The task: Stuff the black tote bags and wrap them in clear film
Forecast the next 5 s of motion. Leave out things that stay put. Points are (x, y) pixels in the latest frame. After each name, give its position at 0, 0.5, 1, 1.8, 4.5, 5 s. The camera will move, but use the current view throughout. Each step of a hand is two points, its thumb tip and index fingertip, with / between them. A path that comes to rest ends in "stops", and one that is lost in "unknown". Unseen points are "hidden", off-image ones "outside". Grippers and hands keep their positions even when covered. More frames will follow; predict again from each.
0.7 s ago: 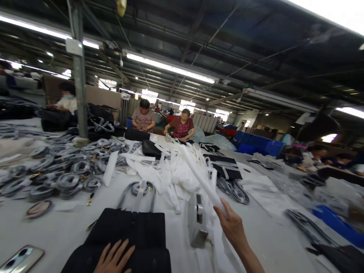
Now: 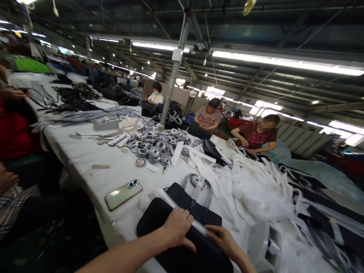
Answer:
black tote bag: (183, 231) (180, 223) (182, 234) (180, 239) (202, 204) (210, 201)
left hand: (200, 252)/(189, 222) (200, 247)/(186, 225) (200, 237)/(184, 224) (198, 234)/(182, 228) unknown
right hand: (205, 233)/(201, 231) (202, 243)/(202, 246) (204, 236)/(214, 247) outside (206, 199)/(208, 198) (211, 209)/(208, 195)

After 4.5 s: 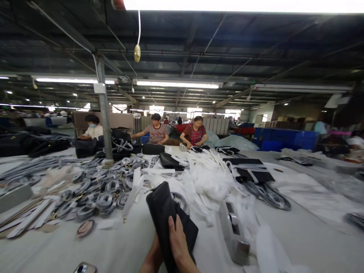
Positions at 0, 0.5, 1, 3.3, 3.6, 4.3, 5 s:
black tote bag: (169, 225) (171, 219) (161, 271) hidden (159, 262) outside outside
right hand: (170, 218)/(173, 213) (173, 227)/(169, 213) outside unknown

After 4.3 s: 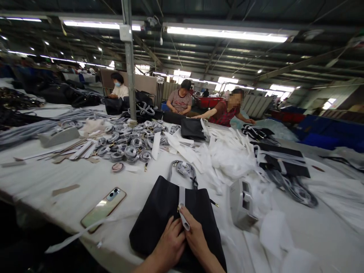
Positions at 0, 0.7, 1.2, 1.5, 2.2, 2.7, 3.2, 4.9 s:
clear film strip: (102, 223) (102, 223) (106, 220) (97, 220) (118, 220) (118, 216) (119, 217) hidden
left hand: (185, 240)/(193, 228) (176, 227)/(180, 217) (179, 232)/(184, 216) (182, 232)/(182, 212) (179, 233)/(184, 218) (178, 234)/(184, 219) (178, 234)/(184, 218) outside/(188, 226)
right hand: (186, 223)/(180, 207) (181, 231)/(175, 211) (222, 252)/(222, 245) (212, 234)/(218, 228) (243, 230)/(237, 234) (224, 235)/(220, 241) (222, 231)/(220, 238) unknown

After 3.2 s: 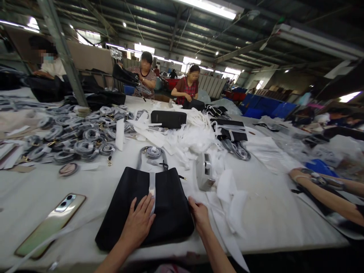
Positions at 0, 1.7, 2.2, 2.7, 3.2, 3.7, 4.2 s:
black tote bag: (148, 208) (152, 202) (150, 203) (148, 206) (150, 201) (150, 200) (149, 197)
clear film strip: (77, 224) hidden (53, 226) (55, 226) (57, 227) (67, 204) (96, 199)
left hand: (152, 213)/(156, 198) (151, 253)/(160, 203) (154, 247)/(160, 200) (157, 245)/(156, 199) (95, 216)/(99, 213) (103, 193)/(100, 200) (89, 189)/(91, 191)

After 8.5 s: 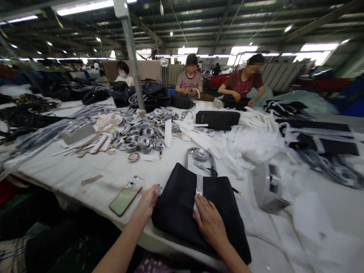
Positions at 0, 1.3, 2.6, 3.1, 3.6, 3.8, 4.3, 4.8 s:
black tote bag: (198, 211) (190, 211) (194, 206) (196, 191) (196, 191) (196, 191) (194, 195) (200, 193)
clear film strip: (155, 190) (196, 205) hidden (133, 177) stops
white foam sheet: (199, 138) (199, 138) (199, 138) (199, 134) (191, 128) (160, 162) (130, 172) (153, 163)
left hand: (156, 185)/(158, 185) (192, 209)/(199, 196) unknown
right hand: (195, 210)/(193, 197) (198, 216)/(196, 198) (205, 213)/(202, 195) (211, 147)/(211, 144) (205, 140)/(204, 139) (187, 154)/(183, 154) (164, 200)/(161, 186) (166, 189)/(166, 192)

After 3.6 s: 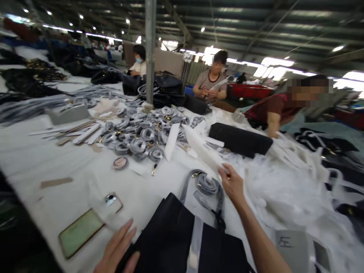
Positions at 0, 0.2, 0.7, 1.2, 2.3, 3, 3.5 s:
black tote bag: (188, 243) (188, 243) (183, 247) (192, 251) (189, 257) (191, 250) (184, 255)
white foam sheet: (204, 150) (133, 216) (77, 213) (125, 205) (152, 207) (156, 197) (147, 201)
right hand: (218, 171)/(218, 167) (188, 200)/(181, 197) (132, 263)/(135, 235) (139, 250)/(138, 256) (129, 261)/(142, 250) (135, 239)/(144, 232) (138, 242)/(144, 233)

